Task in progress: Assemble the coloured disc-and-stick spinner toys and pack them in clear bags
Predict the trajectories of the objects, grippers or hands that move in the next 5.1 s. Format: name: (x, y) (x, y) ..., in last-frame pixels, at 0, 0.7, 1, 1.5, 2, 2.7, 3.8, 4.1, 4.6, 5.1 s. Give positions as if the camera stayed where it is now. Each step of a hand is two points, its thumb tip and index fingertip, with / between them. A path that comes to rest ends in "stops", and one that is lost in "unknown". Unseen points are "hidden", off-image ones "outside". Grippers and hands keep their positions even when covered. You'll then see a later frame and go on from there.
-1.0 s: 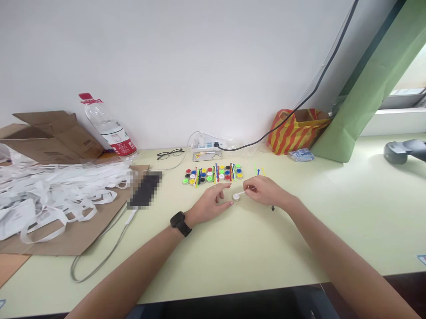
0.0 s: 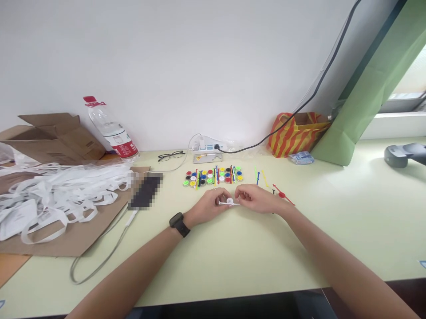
white disc: (230, 201) (229, 201) (228, 199) (226, 199) (226, 202) (225, 202) (224, 196) (222, 194) (225, 199) (226, 200)
white stick: (229, 204) (232, 203) (226, 202) (226, 201) (224, 202) (225, 202) (223, 200) (222, 197) (225, 202) (226, 201)
left hand: (233, 205)/(232, 202) (233, 204)/(233, 201) (234, 205)/(236, 199) (234, 204)/(235, 200) (232, 209)/(235, 204) (231, 207)/(234, 204) (223, 198)/(225, 192) (221, 197)/(223, 191) (224, 200)/(225, 195) (226, 203)/(227, 198)
right hand: (240, 201)/(239, 203) (241, 203)/(240, 206) (236, 202)/(236, 206) (235, 201)/(233, 204) (234, 206)/(232, 208) (235, 206)/(232, 208) (236, 194)/(238, 171) (232, 198)/(250, 208) (232, 203)/(237, 208) (231, 203)/(237, 209)

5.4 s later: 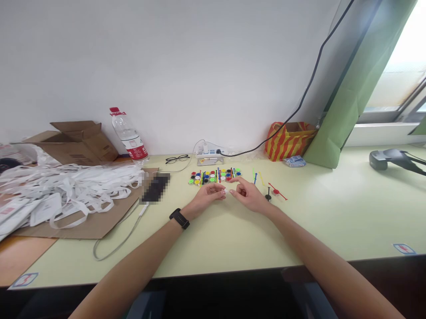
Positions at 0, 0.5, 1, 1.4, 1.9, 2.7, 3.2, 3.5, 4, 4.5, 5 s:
white disc: (226, 191) (226, 190) (228, 193) (229, 195) (230, 195) (234, 196) hidden hidden hidden hidden (268, 196)
white stick: (226, 192) (227, 193) (230, 194) (230, 195) (230, 197) (233, 197) hidden hidden hidden hidden (267, 195)
left hand: (225, 193)/(226, 190) (225, 192)/(224, 189) (228, 198)/(224, 194) (228, 197)/(229, 193) (229, 196)/(228, 196) (230, 200)/(224, 200) (230, 201)/(227, 201) stops
right hand: (231, 192)/(230, 186) (240, 175)/(246, 195) (230, 192)/(232, 196) (229, 197)/(232, 200) (229, 195)/(231, 199) (234, 195)/(236, 197) (263, 192)/(261, 188) (256, 189)/(254, 184) (251, 188)/(258, 188) (265, 188)/(260, 187) (259, 174)/(259, 177)

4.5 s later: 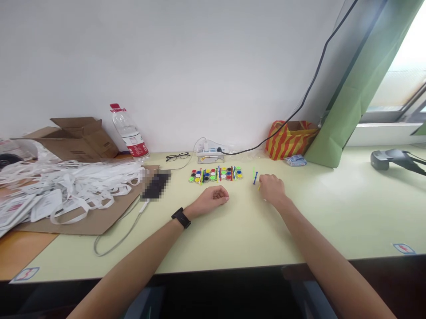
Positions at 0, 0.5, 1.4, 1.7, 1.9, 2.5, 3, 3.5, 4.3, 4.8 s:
yellow stick: (261, 176) (261, 174) hidden hidden hidden hidden hidden (242, 207) (224, 191) (224, 189)
yellow disc: (240, 175) (240, 175) (240, 175) (240, 175) (240, 175) (240, 175) (243, 181) (227, 198) (222, 192) (225, 191)
left hand: (230, 200)/(228, 201) (230, 200)/(228, 201) (230, 200)/(228, 201) (231, 200)/(228, 201) (231, 200)/(228, 201) (231, 200)/(228, 201) (229, 197)/(227, 189) (230, 202)/(230, 189) (224, 186)/(225, 193) (226, 195)/(231, 191)
right hand: (265, 187)/(261, 186) (259, 173)/(259, 175) (253, 179)/(250, 178) (256, 182)/(247, 182) (257, 183)/(248, 184) (256, 184)/(247, 184) (258, 186)/(251, 190) (247, 206)/(241, 214) (235, 198)/(235, 197) (233, 194)/(232, 196)

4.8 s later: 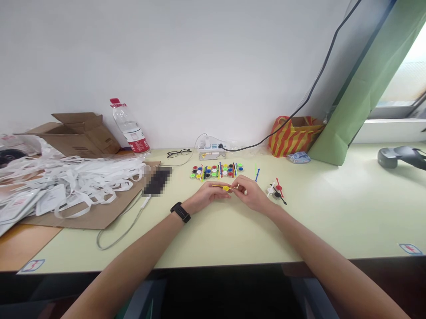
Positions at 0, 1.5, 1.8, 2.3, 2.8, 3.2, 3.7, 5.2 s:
left hand: (226, 192)/(232, 188) (229, 190)/(231, 186) (228, 188)/(228, 184) stops
right hand: (234, 191)/(233, 192) (237, 188)/(233, 189) (241, 181)/(233, 170) (239, 181)/(247, 198) (233, 190)/(234, 193) (233, 189)/(233, 190) (238, 177)/(236, 186) (236, 182)/(233, 186)

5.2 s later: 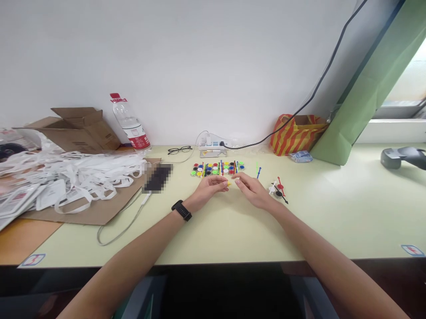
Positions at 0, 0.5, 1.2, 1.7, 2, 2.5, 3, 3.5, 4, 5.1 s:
yellow stick: (229, 184) (228, 183) (229, 187) (229, 184) (228, 184) (229, 187) (230, 189) (231, 189) (231, 188) (232, 195)
right hand: (237, 180)/(234, 184) (249, 168)/(255, 186) (236, 183)/(233, 186) (238, 177)/(235, 175) (239, 174)/(236, 170) (240, 174)/(247, 188) (235, 183)/(236, 187) (234, 185)/(237, 189) (233, 187)/(237, 189) (232, 189)/(235, 191)

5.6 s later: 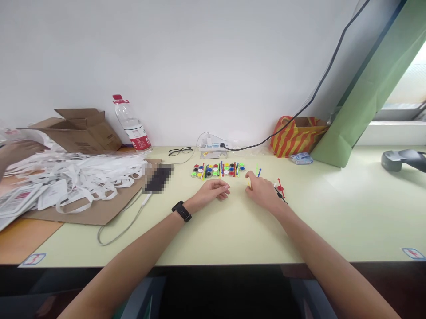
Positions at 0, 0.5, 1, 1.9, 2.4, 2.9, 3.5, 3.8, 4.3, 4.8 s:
green stick: (256, 172) (256, 172) (251, 178) (243, 189) (246, 187) (252, 175) (249, 174) (249, 173) (248, 171) (245, 171)
right hand: (251, 188)/(247, 180) (266, 182)/(259, 174) (247, 184)/(248, 181) (246, 185)/(244, 190) (247, 190)/(245, 192) (258, 175)/(251, 173) (253, 180)/(247, 176) (252, 178)/(248, 174) (252, 179)/(248, 175) (247, 180)/(245, 179)

